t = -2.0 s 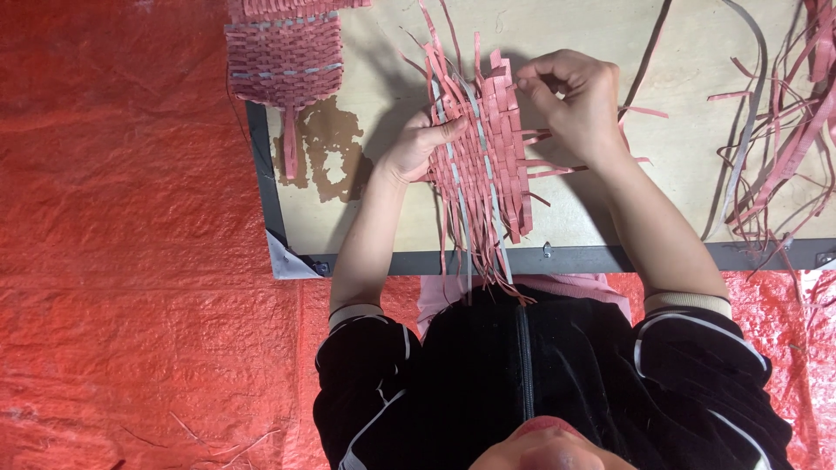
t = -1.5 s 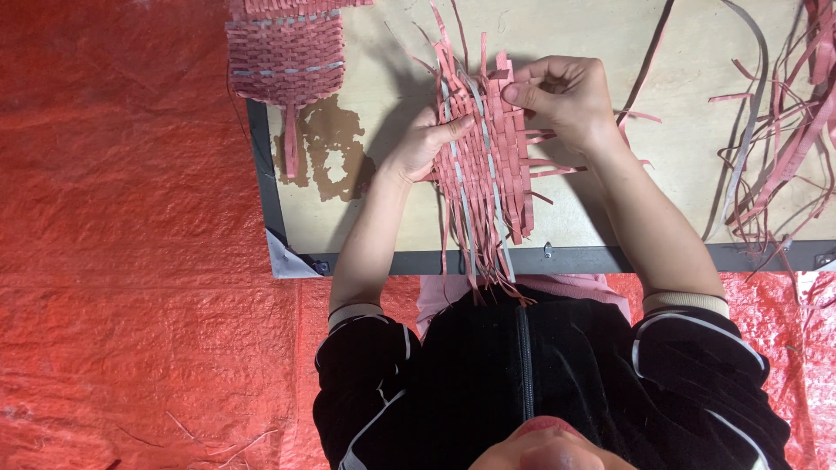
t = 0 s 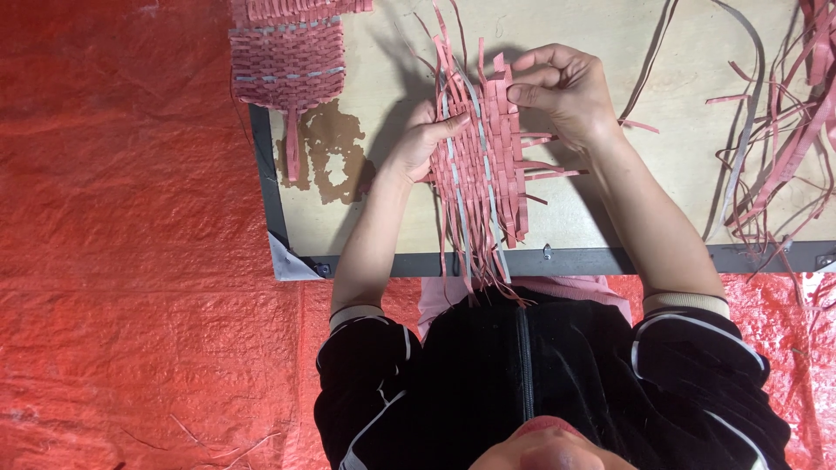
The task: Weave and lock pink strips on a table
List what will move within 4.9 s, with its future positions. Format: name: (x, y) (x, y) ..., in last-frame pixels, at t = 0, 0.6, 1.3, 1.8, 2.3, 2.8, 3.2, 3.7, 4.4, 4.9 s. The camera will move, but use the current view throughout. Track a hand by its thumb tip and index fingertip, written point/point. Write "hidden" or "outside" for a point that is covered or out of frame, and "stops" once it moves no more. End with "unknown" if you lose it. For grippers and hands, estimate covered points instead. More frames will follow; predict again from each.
unfinished pink and gray woven panel: (478, 154) (477, 153) (474, 151) (476, 151) (475, 153) (480, 154) (479, 150) (482, 143) (472, 82) (473, 110)
left hand: (469, 121)/(470, 109) (467, 121)/(459, 101) (465, 118)/(457, 92) (464, 117)/(455, 93) (464, 117)/(448, 96) (471, 116)/(466, 94) (478, 110)/(447, 84) (491, 117)/(493, 103) (510, 106)/(510, 99) (509, 202)/(513, 139)
right hand: (509, 94)/(515, 67) (503, 91)/(508, 80) (501, 86)/(483, 76) (503, 88)/(481, 74) (491, 98)/(478, 77) (487, 106)/(482, 92) (489, 100)/(484, 92) (495, 88)/(494, 82) (538, 116)/(542, 108) (552, 165)/(554, 163)

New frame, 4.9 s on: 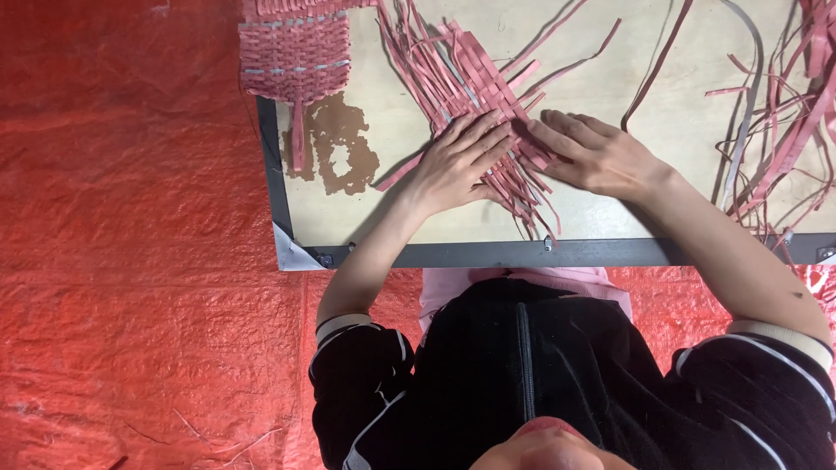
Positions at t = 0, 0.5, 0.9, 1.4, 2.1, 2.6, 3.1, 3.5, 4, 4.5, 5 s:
left hand: (507, 199)/(512, 137) (521, 197)/(518, 135) (526, 188)/(508, 135) (521, 186)/(525, 139) (522, 190)/(520, 154) (523, 189)/(531, 143) (521, 190)/(528, 146) (523, 189)/(527, 147) (522, 191)/(518, 158) stops
right hand: (548, 162)/(551, 160) (537, 139)/(532, 132) (515, 140)/(517, 129) (525, 124)/(527, 122) (521, 127)/(518, 110) (525, 130)/(547, 121) (522, 127)/(526, 117) (517, 123)/(517, 115) (521, 130)/(514, 123) (512, 124)/(509, 115) (520, 131)/(516, 127)

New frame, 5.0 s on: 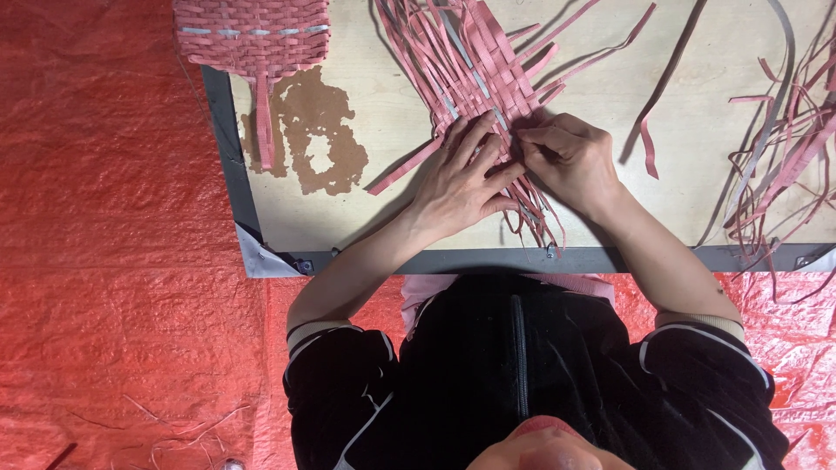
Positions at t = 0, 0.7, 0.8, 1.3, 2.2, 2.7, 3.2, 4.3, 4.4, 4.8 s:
left hand: (522, 209)/(517, 169) (521, 206)/(510, 171) (521, 206)/(510, 170) (520, 207)/(520, 165) (519, 208)/(524, 163) (521, 208)/(523, 164) (523, 204)/(524, 160) (525, 206)/(515, 148) stops

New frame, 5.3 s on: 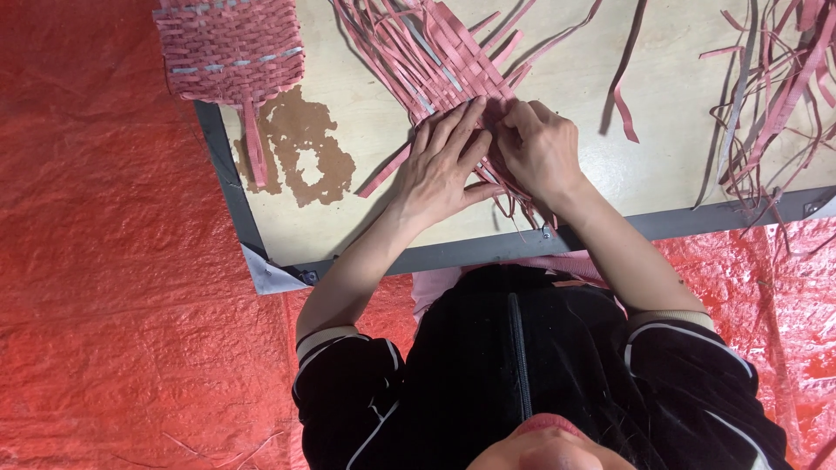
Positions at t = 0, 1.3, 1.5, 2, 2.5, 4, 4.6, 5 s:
left hand: (505, 189)/(487, 134) (507, 191)/(488, 134) (507, 191)/(488, 134) (504, 190)/(488, 134) (504, 190)/(487, 132) (503, 190)/(510, 136) stops
right hand: (505, 128)/(509, 125) (505, 131)/(514, 128) (502, 130)/(514, 130) (513, 132)/(508, 127) (519, 122)/(523, 113) (526, 132)/(516, 132) (532, 163)/(527, 144) (529, 154)/(530, 141)

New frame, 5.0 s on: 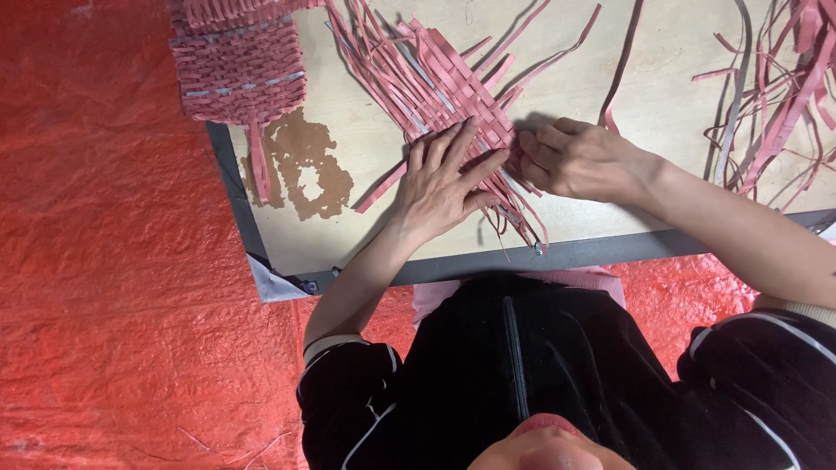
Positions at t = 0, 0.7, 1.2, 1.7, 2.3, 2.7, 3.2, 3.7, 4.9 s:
right hand: (525, 171)/(525, 158) (534, 185)/(528, 168) (531, 184)/(524, 166) (528, 161)/(532, 155) (502, 143)/(499, 136) (507, 160)/(513, 154) (515, 153)/(510, 148) (512, 152)/(504, 145) (524, 176)/(514, 169)

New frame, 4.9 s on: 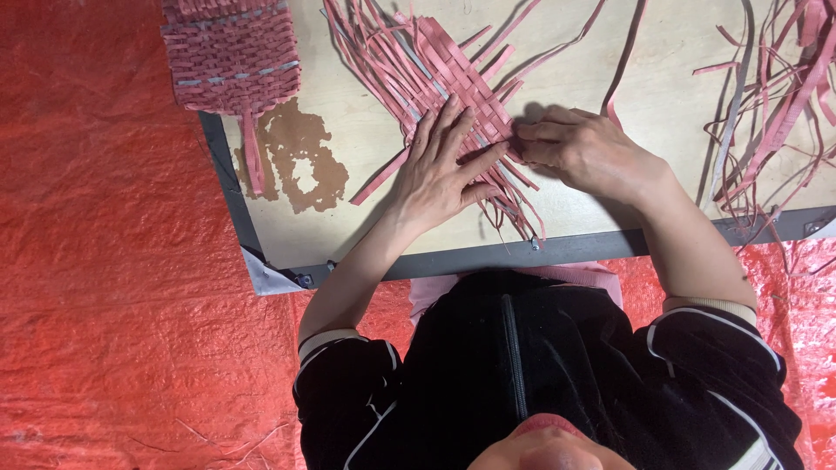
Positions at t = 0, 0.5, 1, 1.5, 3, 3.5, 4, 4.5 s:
right hand: (530, 165)/(520, 158) (510, 139)/(519, 128) (500, 137)/(500, 122) (510, 151)/(497, 126) (510, 152)/(501, 135) (513, 142)/(492, 108) (517, 134)/(497, 100) (505, 132)/(506, 103)

